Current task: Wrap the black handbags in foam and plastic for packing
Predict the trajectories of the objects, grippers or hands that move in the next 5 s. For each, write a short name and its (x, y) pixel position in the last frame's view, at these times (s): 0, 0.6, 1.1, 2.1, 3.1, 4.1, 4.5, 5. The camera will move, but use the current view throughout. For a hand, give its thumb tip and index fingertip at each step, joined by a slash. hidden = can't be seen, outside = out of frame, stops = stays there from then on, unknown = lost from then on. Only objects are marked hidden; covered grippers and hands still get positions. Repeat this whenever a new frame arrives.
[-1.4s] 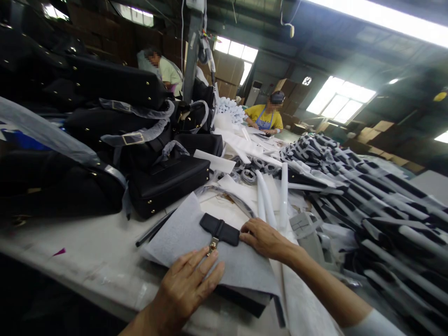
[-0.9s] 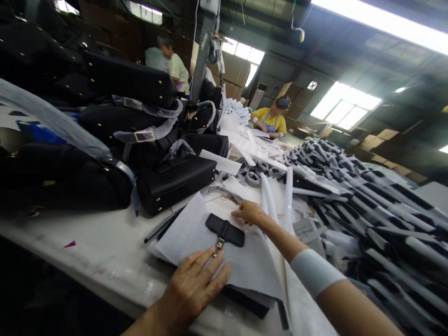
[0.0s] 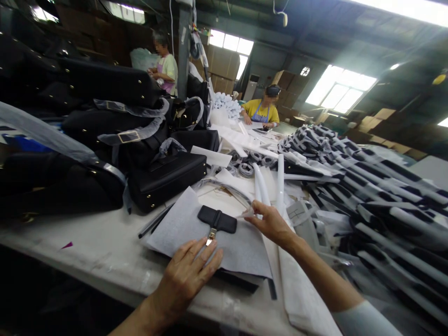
black handbag with white foam sheet: (210, 238) (208, 241) (209, 240) (210, 237) (209, 241) (214, 241) (217, 241) (216, 246)
clear plastic strip: (246, 214) (249, 234) (259, 221) (240, 265) (238, 287) (242, 274) (242, 271) (238, 279)
left hand: (209, 266)/(223, 254) (221, 272)/(226, 263) (219, 272)/(239, 265) (220, 280)/(240, 271) (217, 285)/(240, 283) (235, 286)/(236, 280) (237, 283)/(236, 279) (237, 282)/(236, 275)
right hand: (247, 217)/(249, 217) (254, 242)/(258, 247) (263, 218)/(273, 224) (233, 298)/(231, 305) outside (250, 328)/(233, 317) outside outside

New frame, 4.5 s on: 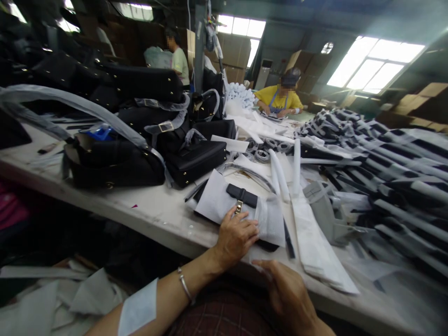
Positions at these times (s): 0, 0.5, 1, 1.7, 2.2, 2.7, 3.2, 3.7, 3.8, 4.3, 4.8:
clear plastic strip: (262, 227) (258, 233) (262, 228) (261, 222) (261, 220) (259, 223) (260, 215) stops
piece of clear tape: hidden hidden hidden hidden hidden hidden hidden hidden hidden (358, 225) (351, 242)
left hand: (258, 237)/(257, 234) (257, 237)/(256, 233) (256, 235)/(257, 235) (256, 227)/(258, 228) (256, 230)/(262, 228) (254, 232)/(260, 231) (259, 236)/(264, 227) (257, 232)/(265, 228) (258, 233)/(265, 228) (259, 232)/(265, 228) (258, 236)/(263, 228)
right hand: (267, 273)/(255, 269) (259, 282)/(257, 284) (266, 255)/(267, 261) (261, 212)/(264, 218) (261, 209)/(260, 216) (259, 208)/(262, 212) (272, 199)/(276, 203) (356, 214)/(353, 222) (350, 211)/(345, 220) (372, 215)/(371, 222) (352, 236)/(359, 250)

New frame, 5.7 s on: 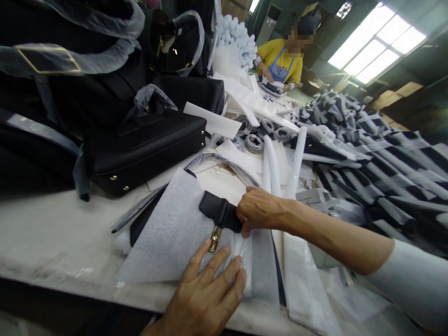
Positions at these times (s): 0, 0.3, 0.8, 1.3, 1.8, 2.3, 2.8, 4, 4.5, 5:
piece of clear tape: (245, 230) (245, 227) (249, 220) (248, 218) hidden hidden hidden hidden hidden hidden
left hand: (234, 293)/(245, 277) (234, 291)/(245, 276) (239, 291)/(247, 276) (238, 287)/(245, 276) (237, 290)/(245, 277) (236, 293)/(246, 276) (235, 297)/(247, 282) stops
right hand: (245, 236)/(248, 226) (244, 231)/(243, 212) (252, 218)/(244, 217) (249, 199)/(244, 203) (253, 219)/(244, 215) (257, 214)/(255, 214) (264, 217)/(254, 201) (255, 220)/(248, 206) (255, 222)/(251, 219) (256, 219)/(249, 219)

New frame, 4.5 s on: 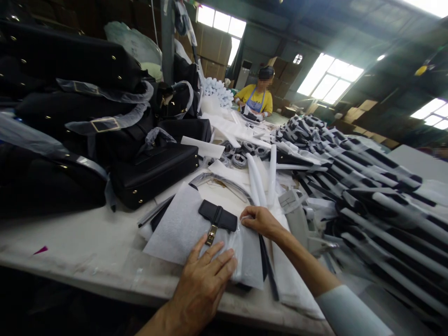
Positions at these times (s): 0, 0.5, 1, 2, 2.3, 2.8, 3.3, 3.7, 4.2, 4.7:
black handbag with white foam sheet: (208, 234) (209, 235) (208, 235) (209, 235) (209, 237) (211, 234) (216, 219) (220, 221) stops
clear plastic strip: (237, 244) (237, 246) (237, 244) (236, 248) (237, 252) (243, 246) hidden hidden hidden (248, 227)
left hand: (229, 274)/(239, 263) (229, 275)/(239, 263) (230, 275)/(239, 263) (230, 275)/(240, 264) (229, 276)/(239, 266) (232, 270)/(242, 263) (238, 263)/(247, 248) (181, 230)/(196, 225) (182, 224)/(193, 222) (178, 258)/(194, 229)
right hand: (245, 223)/(241, 221) (245, 220)/(240, 222) (246, 217)/(244, 208) (237, 225)/(237, 228) (236, 236)/(238, 225) (250, 206)/(247, 200) (231, 228)/(225, 221) (228, 233)/(226, 219) (222, 238)/(223, 218) (219, 240)/(210, 222)

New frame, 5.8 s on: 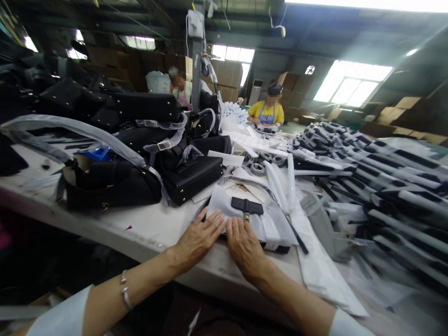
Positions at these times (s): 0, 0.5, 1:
black handbag with white foam sheet: (245, 218) (243, 214) (248, 206)
clear plastic strip: (271, 229) (271, 226) (277, 219)
left hand: (217, 232)/(226, 224) (218, 225)/(226, 220) (217, 219)/(231, 211)
right hand: (232, 236)/(227, 222) (234, 230)/(228, 219) (236, 214)/(232, 204)

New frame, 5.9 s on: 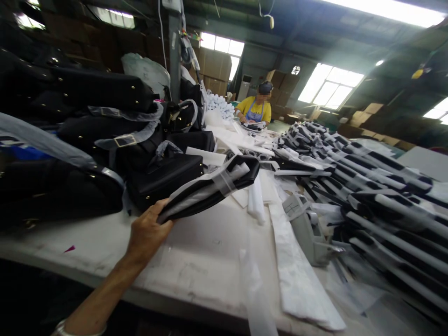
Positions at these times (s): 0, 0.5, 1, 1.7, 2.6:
black handbag with white foam sheet: (211, 189) (211, 185) (207, 180) (201, 178) (215, 193)
clear plastic strip: (224, 182) (222, 181) (214, 177) (207, 171) (226, 191)
clear plastic strip: (253, 294) (190, 258) (207, 239) (215, 274) (205, 247)

